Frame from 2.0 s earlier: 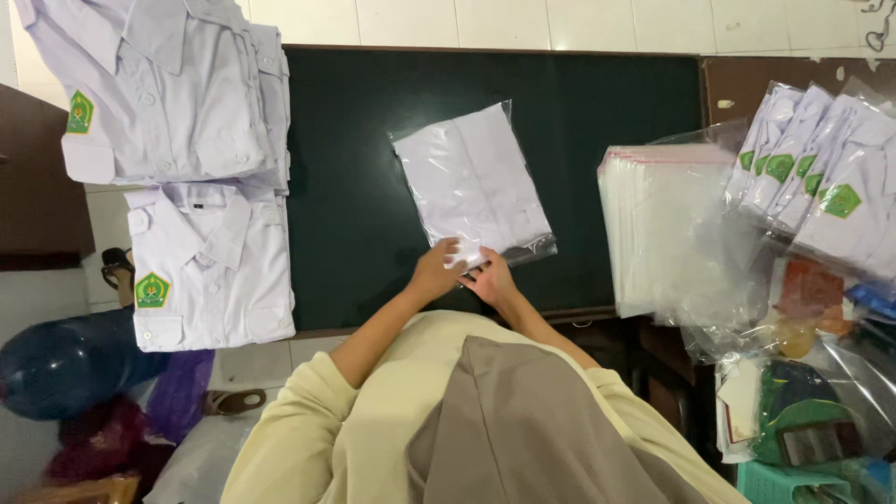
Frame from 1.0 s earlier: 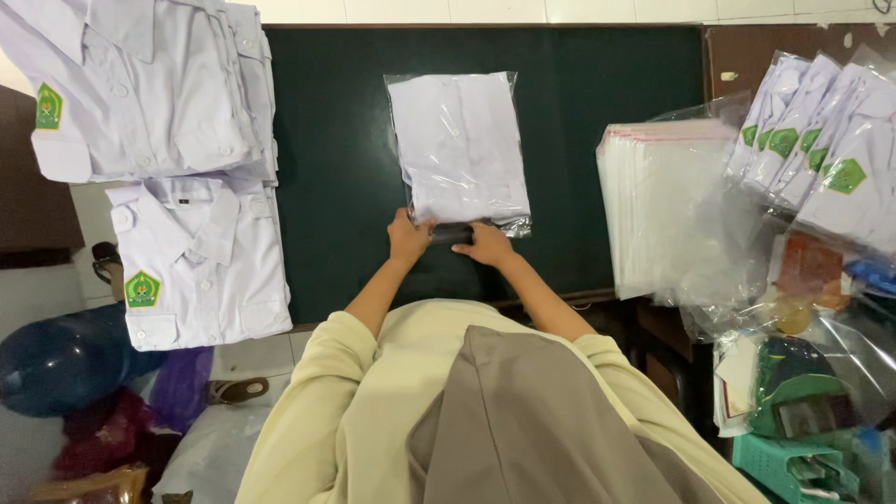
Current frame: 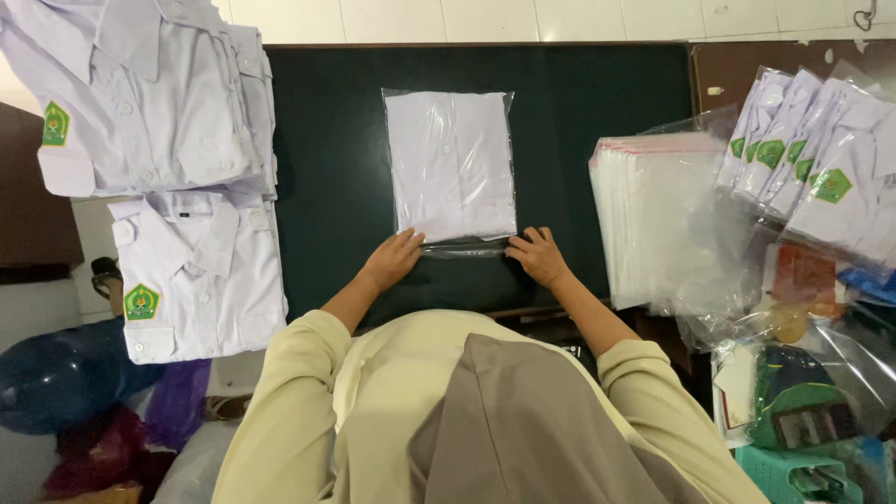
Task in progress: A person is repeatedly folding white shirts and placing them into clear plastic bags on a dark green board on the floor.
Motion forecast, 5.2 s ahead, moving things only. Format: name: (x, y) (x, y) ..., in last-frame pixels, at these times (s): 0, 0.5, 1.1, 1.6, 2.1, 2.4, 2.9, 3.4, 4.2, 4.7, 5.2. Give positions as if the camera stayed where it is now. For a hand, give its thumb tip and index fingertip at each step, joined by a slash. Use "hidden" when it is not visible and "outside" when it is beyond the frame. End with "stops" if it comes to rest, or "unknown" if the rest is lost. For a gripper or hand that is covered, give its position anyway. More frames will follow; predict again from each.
white shirt packed in clear plastic bag: (451, 168) (442, 207) stops
left hand: (423, 255)/(423, 254) (447, 297)/(446, 283) (465, 280)/(470, 275) (467, 281)/(461, 281) (456, 279)/(458, 276) (457, 276)/(458, 275) (419, 293)/(414, 291) (406, 295)/(406, 295) (418, 282)/(408, 283) (428, 289)/(414, 287) (418, 288)/(417, 281)
right hand: (510, 253)/(505, 257) (508, 278)/(508, 276) (511, 280)/(513, 282) (514, 261)/(513, 260) (470, 302)/(463, 280) (474, 289)/(480, 251) (478, 286)/(483, 248) (479, 288)/(479, 253) (479, 289)/(474, 258) (480, 287)/(475, 257) (488, 280)/(476, 259)

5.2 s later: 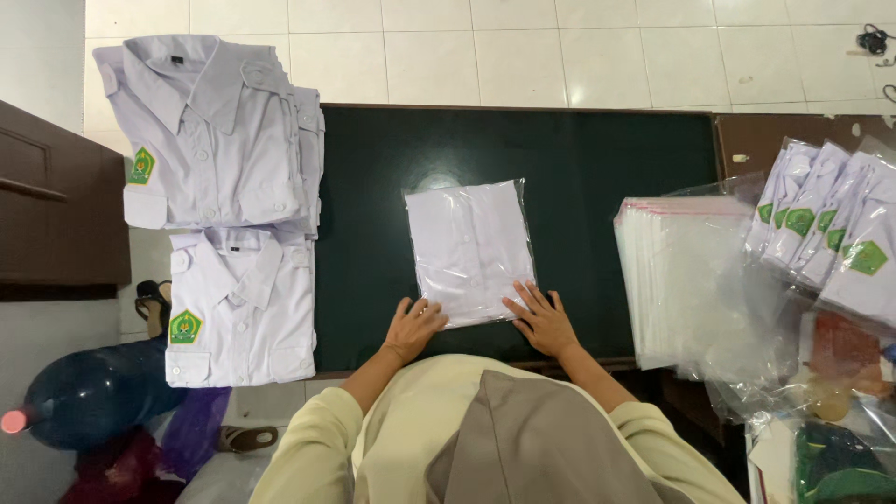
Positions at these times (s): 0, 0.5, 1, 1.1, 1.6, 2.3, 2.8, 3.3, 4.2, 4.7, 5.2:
white shirt packed in clear plastic bag: (470, 253) (473, 251) (483, 258) (493, 265) (797, 388) outside outside hidden hidden hidden outside
folded white shirt with green badge: (241, 308) (241, 308) (241, 308) (241, 308) (241, 308) (241, 308) (241, 308) (240, 306) (290, 320) (403, 309) (489, 276)
left hand: (443, 332)/(442, 326) (437, 335)/(446, 325) (466, 311)/(455, 320) (472, 306)/(457, 319) (487, 286)/(499, 303) (440, 306)/(454, 313) (401, 346)/(421, 347) (265, 371)/(261, 393) (352, 360)/(351, 367) (365, 363)/(351, 360) (446, 296)/(441, 302)
right hand: (512, 330)/(501, 308) (508, 334)/(504, 303) (509, 331)/(516, 301) (522, 332)/(525, 314) (735, 356)/(744, 376) outside outside/(870, 309) unknown

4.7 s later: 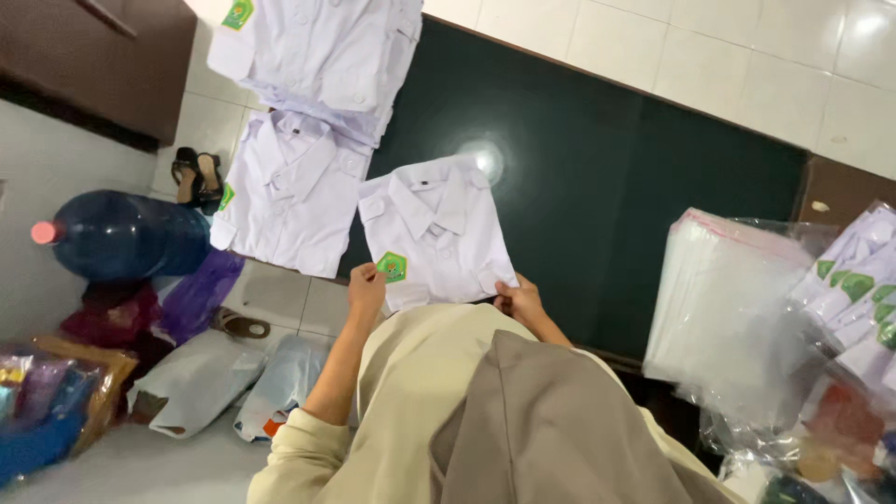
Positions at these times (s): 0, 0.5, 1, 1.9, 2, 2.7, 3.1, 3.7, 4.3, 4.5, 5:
folded white shirt with green badge: (437, 238) (530, 233) (541, 235) stops
clear plastic bag: hidden hidden (758, 298) (769, 294) (761, 290) (552, 188) (500, 180) (483, 192) (485, 192) (492, 203) (458, 189)
left hand: (389, 277)/(376, 270) (484, 237)/(476, 243) (427, 244)/(432, 237) (421, 253)/(425, 248) (445, 254)/(447, 246) (474, 247)/(473, 246) (458, 244)/(451, 244) (487, 261)/(475, 243) (459, 243)/(480, 230) (444, 264)/(463, 251) (435, 261)/(464, 242)
right hand: (493, 286)/(502, 274) (568, 299)/(577, 295) (708, 337)/(731, 342) (755, 322)/(757, 319) (733, 306)/(734, 301) (525, 207)/(538, 214) (463, 260)/(490, 211) (473, 243)/(480, 229) (487, 254)/(488, 224) (528, 250)/(523, 247) (528, 242)/(516, 223)

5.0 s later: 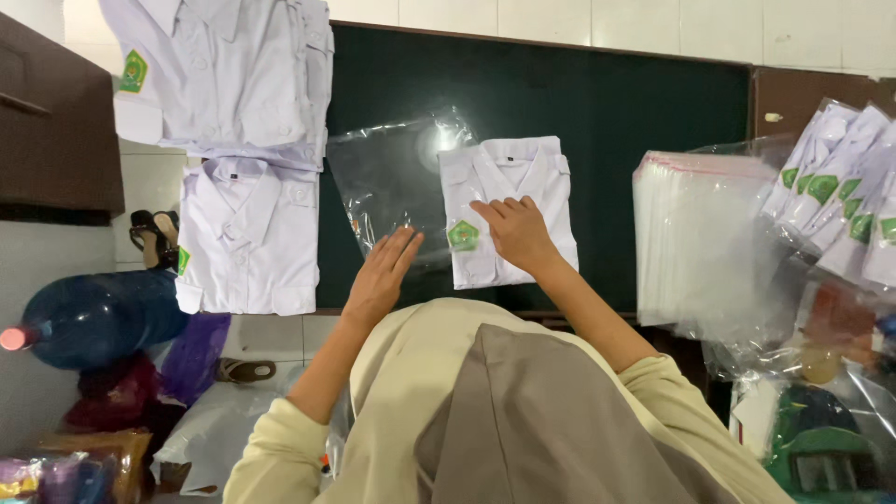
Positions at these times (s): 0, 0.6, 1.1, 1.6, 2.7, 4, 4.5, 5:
folded white shirt with green badge: (508, 213) (508, 213) (527, 228) (562, 240) (562, 245) (569, 259) (582, 259) (537, 277)
clear plastic bag: (402, 193) (402, 191) (401, 201) (403, 202) (403, 202) (427, 179) (441, 181) (434, 179)
left hand: (402, 267)/(425, 243) (398, 294)/(416, 264) (405, 278)/(394, 266) (545, 220)/(501, 214) (509, 264)/(519, 236) (447, 279)/(446, 266) (461, 263)/(446, 254) (465, 245)/(477, 235)
right hand: (490, 227)/(473, 211) (512, 227)/(528, 208) (561, 231)/(578, 227) (585, 239)/(622, 238) (555, 249)/(590, 223) (567, 274)/(576, 244) (572, 254)/(597, 236) (540, 280)/(539, 265)

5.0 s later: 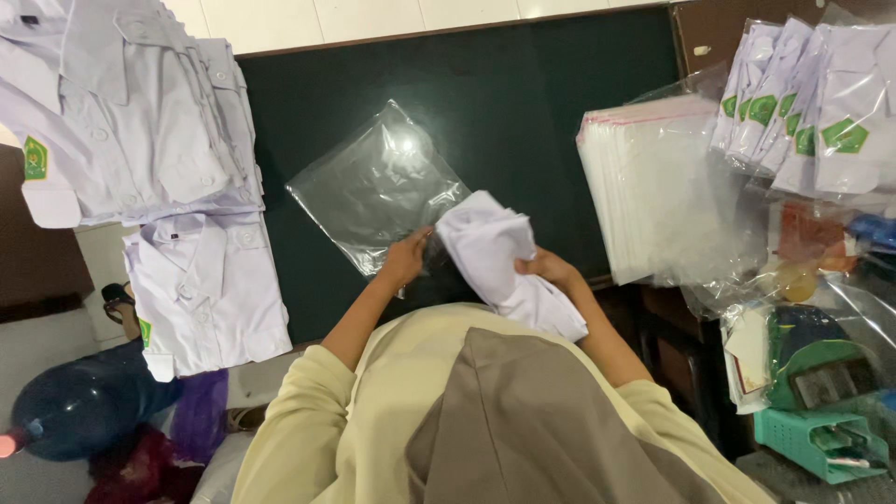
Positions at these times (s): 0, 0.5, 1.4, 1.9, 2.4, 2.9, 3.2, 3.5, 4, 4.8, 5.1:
folded white shirt with green badge: (504, 263) (479, 255) (479, 237) (464, 212) (487, 212) (523, 197) (511, 189) (475, 208) stops
clear plastic bag: (381, 190) (379, 204) (406, 176) (443, 176) (496, 172) (529, 186) (519, 174) (478, 201) (483, 207) (469, 208) (475, 205)
left hand: (427, 248)/(437, 235) (418, 227)/(420, 213) (467, 258)/(483, 230) (507, 287)/(533, 273) (494, 217)/(435, 178) (518, 254)/(475, 205) (496, 245)/(469, 216) (439, 232)/(445, 245) (476, 264)/(457, 247) (454, 247)/(451, 258) (454, 255)/(451, 263)
right hand: (504, 267)/(503, 251) (482, 267)/(478, 249) (488, 253)/(483, 225) (475, 231)/(480, 209) (491, 205)/(490, 200) (536, 194)/(503, 189) (518, 187)/(524, 176) (467, 199)/(487, 180) (503, 212)/(521, 191) (419, 244)/(404, 219) (465, 201)/(488, 166)

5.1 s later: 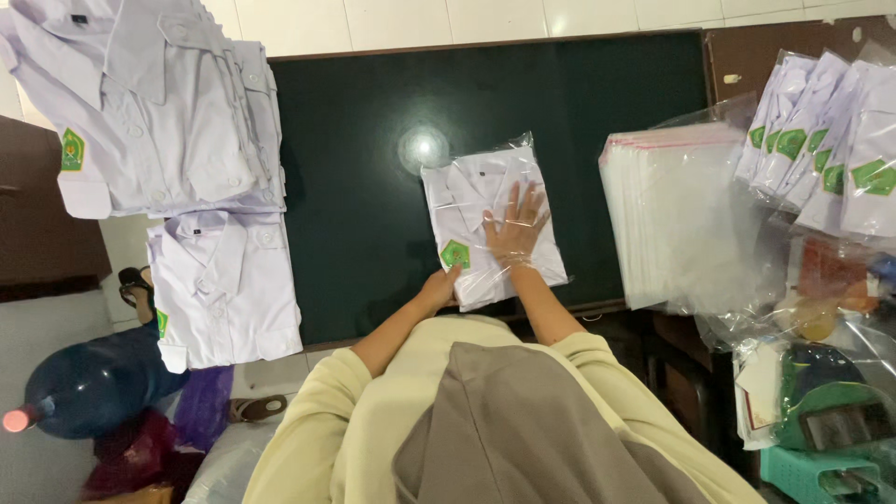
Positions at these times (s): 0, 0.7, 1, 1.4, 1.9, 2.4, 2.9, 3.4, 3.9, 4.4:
folded white shirt with green badge: (493, 225) (489, 219) (484, 210) (478, 207) (479, 198) (473, 194) (464, 161) (464, 185) (444, 184) (443, 184)
clear plastic bag: (494, 221) (490, 217) (484, 210) (478, 207) (479, 198) (473, 197) (466, 164) (465, 186) (443, 188) (442, 188)
left hand: (470, 269)/(466, 276) (472, 290)/(460, 281) (463, 282)/(450, 276) (468, 300)/(443, 265) (462, 273)/(459, 264) (460, 279)/(456, 274) (484, 248)/(479, 234) (442, 270)/(416, 254) (419, 265)/(399, 259) (430, 264)/(435, 250)
right hand: (485, 217)/(511, 184) (482, 298)/(463, 275) (478, 280)/(456, 259) (478, 287)/(465, 252) (478, 275)/(453, 247) (484, 272)/(461, 244) (477, 246)/(479, 227) (479, 254)/(485, 253) (480, 270)/(479, 260) (506, 258)/(511, 233)

